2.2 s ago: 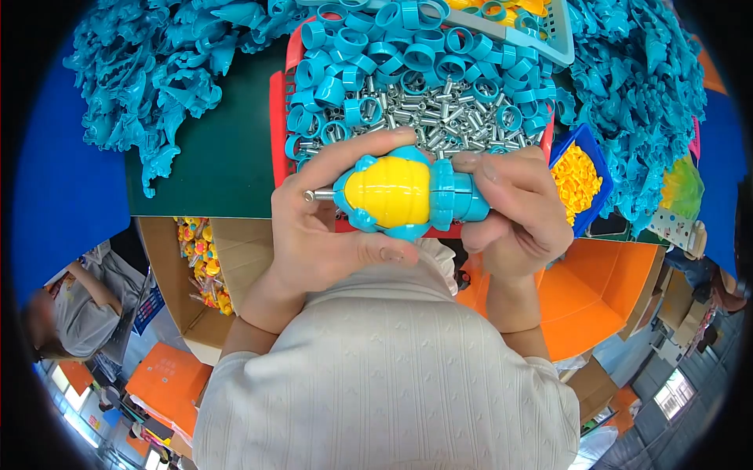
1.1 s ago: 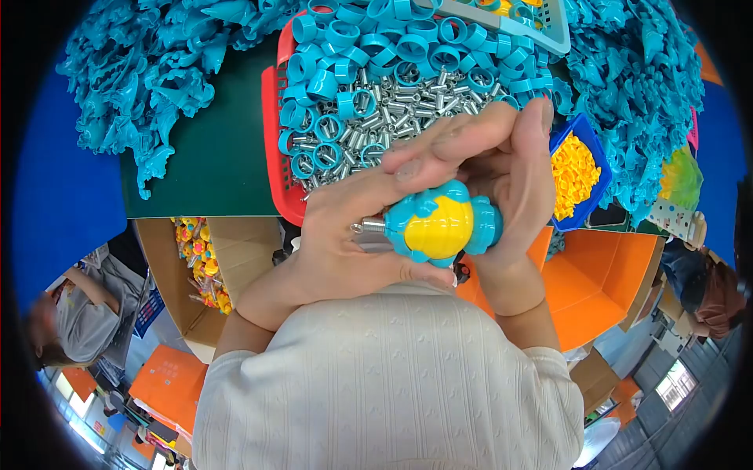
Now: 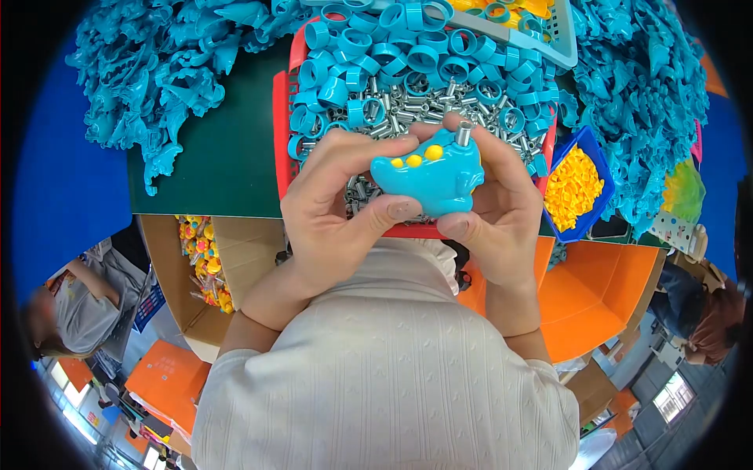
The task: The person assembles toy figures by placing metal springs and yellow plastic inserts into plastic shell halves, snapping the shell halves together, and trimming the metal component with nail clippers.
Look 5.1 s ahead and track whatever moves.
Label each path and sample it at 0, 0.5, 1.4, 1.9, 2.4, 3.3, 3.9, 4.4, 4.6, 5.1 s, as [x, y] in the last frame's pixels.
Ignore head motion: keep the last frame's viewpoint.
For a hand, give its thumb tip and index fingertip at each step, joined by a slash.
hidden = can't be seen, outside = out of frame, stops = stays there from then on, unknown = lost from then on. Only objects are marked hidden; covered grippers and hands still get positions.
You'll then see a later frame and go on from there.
teal and yellow toy dinosaur body: [433, 174] [609, 185] hidden hidden hidden hidden hidden hidden hidden hidden
teal shell half: hidden hidden hidden [198, 88] [282, 146] [387, 192] [345, 176] [360, 187] [351, 188] [347, 192]
metal spring: hidden hidden hidden hidden hidden [448, 171] [419, 184] [423, 189] [416, 199] [416, 201]
left hand: [415, 209]/[403, 145] [290, 130]/[302, 108] [217, 65]/[208, 59] [210, 109]/[206, 87] [283, 136]/[291, 101] [407, 231]/[389, 142] [388, 166]/[382, 139] [393, 178]/[384, 157] [401, 181]/[375, 149] [392, 180]/[366, 153]
right hand: [448, 232]/[457, 117] [641, 203]/[598, 131] [645, 249]/[649, 236] [646, 210]/[651, 189] [411, 179]/[409, 157] [455, 175]/[462, 162] [413, 196]/[426, 177] [415, 214]/[440, 196] [411, 220]/[433, 207] [411, 216]/[433, 197]

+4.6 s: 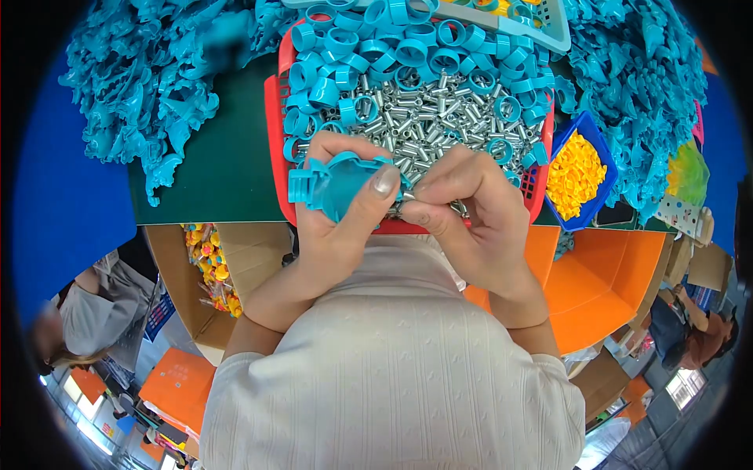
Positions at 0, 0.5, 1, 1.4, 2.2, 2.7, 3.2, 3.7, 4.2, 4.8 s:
teal shell half: [344, 188] [339, 192] [411, 198] [392, 164] [383, 168] [410, 181] [404, 187] [379, 177] [355, 168] [299, 152]
metal spring: [409, 195] [410, 196] [469, 166] [435, 119] [405, 108] [436, 128] [431, 134] [400, 121] [369, 109] [305, 91]
left hand: [393, 178]/[366, 147] [383, 177]/[356, 151] [431, 246]/[405, 130] [416, 204]/[385, 116] [420, 200]/[362, 115] [443, 221]/[389, 127] [439, 230]/[386, 129] unknown
right hand: [406, 216]/[427, 202] [406, 212]/[427, 192] [479, 182]/[491, 152] [566, 179]/[568, 173] [569, 169]/[574, 162] [556, 178]/[560, 169] [597, 113]/[604, 105] [544, 116]/[550, 109] [500, 56]/[503, 28] [395, 90]/[393, 51]

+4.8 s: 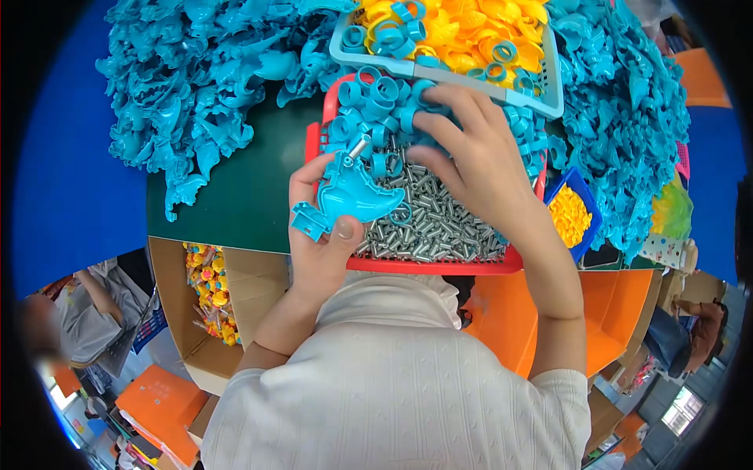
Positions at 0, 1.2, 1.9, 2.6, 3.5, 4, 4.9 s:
teal shell half: [349, 196] [316, 193] [330, 197] [389, 220] [379, 215] [376, 224] [376, 228]
metal spring: [359, 147] [310, 147] [327, 150] [399, 176] [381, 170] [377, 180] [379, 185]
left hand: [352, 219]/[335, 163] [320, 214]/[303, 163] [343, 220]/[298, 160] [401, 250]/[355, 165] [394, 237]/[342, 164] [385, 244]/[338, 167] [382, 250]/[344, 176]
right hand: [424, 152]/[426, 121] [343, 130]/[329, 94] [498, 185]/[494, 154] [553, 218]/[558, 211] [567, 221]/[583, 203] [549, 216]/[581, 201] [569, 200]/[576, 200]

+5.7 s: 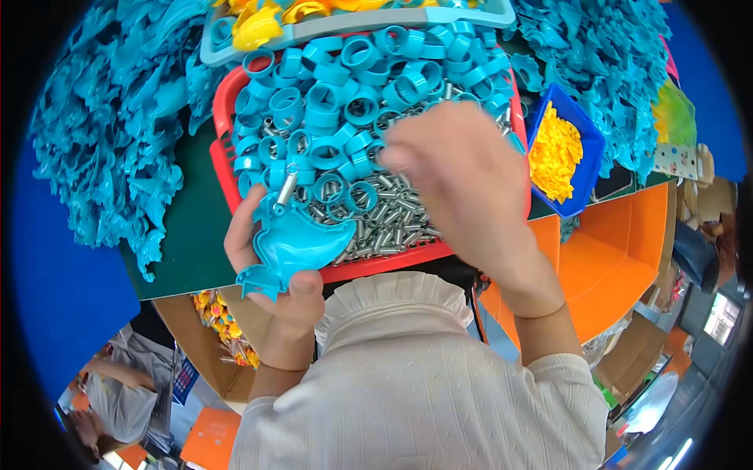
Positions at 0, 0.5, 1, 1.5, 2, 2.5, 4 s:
teal shell half: [294, 244] [292, 243] [294, 241] [294, 241] [349, 251] [345, 261] [357, 259]
metal spring: [287, 189] [289, 190] [290, 185] [294, 182] [381, 191] [374, 203] [356, 193]
handful of small yellow inserts: [485, 152] [398, 178] stops
small yellow spiked insert: hidden hidden hidden [408, 170] [403, 172] [397, 176] [371, 214]
left hand: [307, 282]/[242, 194] [306, 285]/[247, 194] [306, 280]/[245, 189] [314, 274]/[244, 188] [365, 316]/[339, 190] [354, 309]/[335, 184] [415, 308]/[322, 222]
right hand: [392, 160]/[401, 145] [472, 134]/[425, 118] [470, 135]/[436, 114] [418, 165]/[409, 156] [388, 212]/[388, 193] [392, 193]/[404, 159] [377, 235]/[385, 220]

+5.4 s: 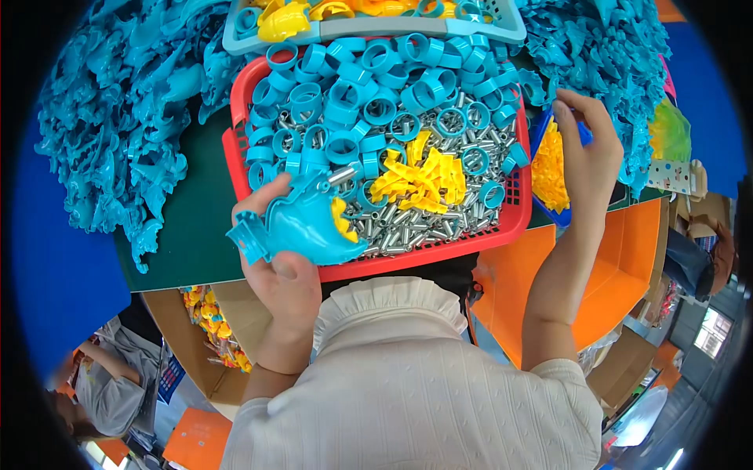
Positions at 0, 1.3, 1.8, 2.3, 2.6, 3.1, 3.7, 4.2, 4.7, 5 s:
teal shell half: [301, 224] hidden [347, 229] [355, 246] [358, 247] [357, 252] [349, 245] [333, 215] [389, 239] [360, 216]
metal spring: [341, 176] hidden [405, 195] hidden hidden hidden hidden [368, 151] [363, 199] [308, 189]
small yellow spiked insert: [342, 220] hidden [392, 237] [390, 262] [395, 268] [391, 271] [385, 266] [374, 200] [406, 214] [353, 186]
curved yellow belly piece: hidden outside [459, 142] [364, 205] [360, 214] [353, 215] [351, 212] [311, 182] [355, 249] [326, 235]
right hand: [559, 108]/[562, 96] outside [451, 151]/[446, 89] [391, 204]/[366, 189] [397, 205]/[372, 195] [398, 205]/[372, 195] [389, 224]/[367, 207] [457, 171]/[459, 99] [438, 233]/[425, 201] [571, 50]/[568, 39]

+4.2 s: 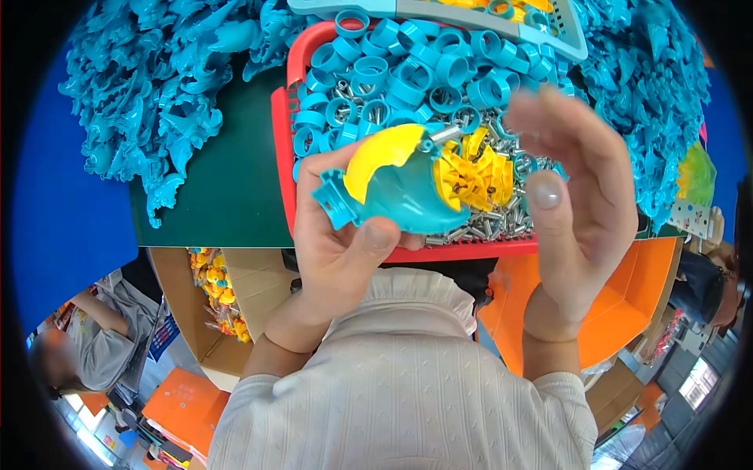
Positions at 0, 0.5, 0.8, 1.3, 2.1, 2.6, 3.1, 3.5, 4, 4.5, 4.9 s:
teal shell half: [398, 194] [450, 228] [420, 200] [419, 199] [429, 204] [477, 197] [454, 211] [427, 198] [441, 216] [445, 217] [453, 222]
metal spring: [446, 135] [430, 183] [372, 161] [367, 172] [383, 173] [418, 172] [404, 173] [411, 200] [469, 237] [475, 236] [487, 237]
small yellow spiked insert: [444, 186] [470, 205] [419, 168] [414, 172] [428, 175] [474, 172] [459, 186] [451, 181] [467, 192] stops
curved yellow belly piece: [380, 155] [414, 233] [383, 214] [384, 220] [394, 220] [434, 224] [407, 225] [418, 234] [438, 257] [433, 256] [445, 261]
teal shell half: hidden hidden hidden hidden [618, 26] [534, 159] [516, 216] [507, 193] [481, 215] stops
left hand: [388, 224]/[360, 148] [427, 267]/[418, 163] [388, 224]/[393, 153] [397, 246]/[390, 162] [410, 239]/[400, 161] [462, 255]/[435, 144] [420, 258]/[424, 150] [448, 265]/[430, 163] [453, 275]/[433, 187] [451, 278]/[435, 189] [453, 286]/[452, 199]
right hand: [537, 173]/[546, 105] [494, 231]/[491, 196] [627, 79]/[624, 68] [579, 62]/[583, 48] [634, 31]/[636, 23] [570, 151]/[571, 135] [576, 222]/[524, 181] [507, 243]/[542, 141] [467, 279]/[494, 170] [472, 273]/[490, 168] [474, 278]/[491, 171]

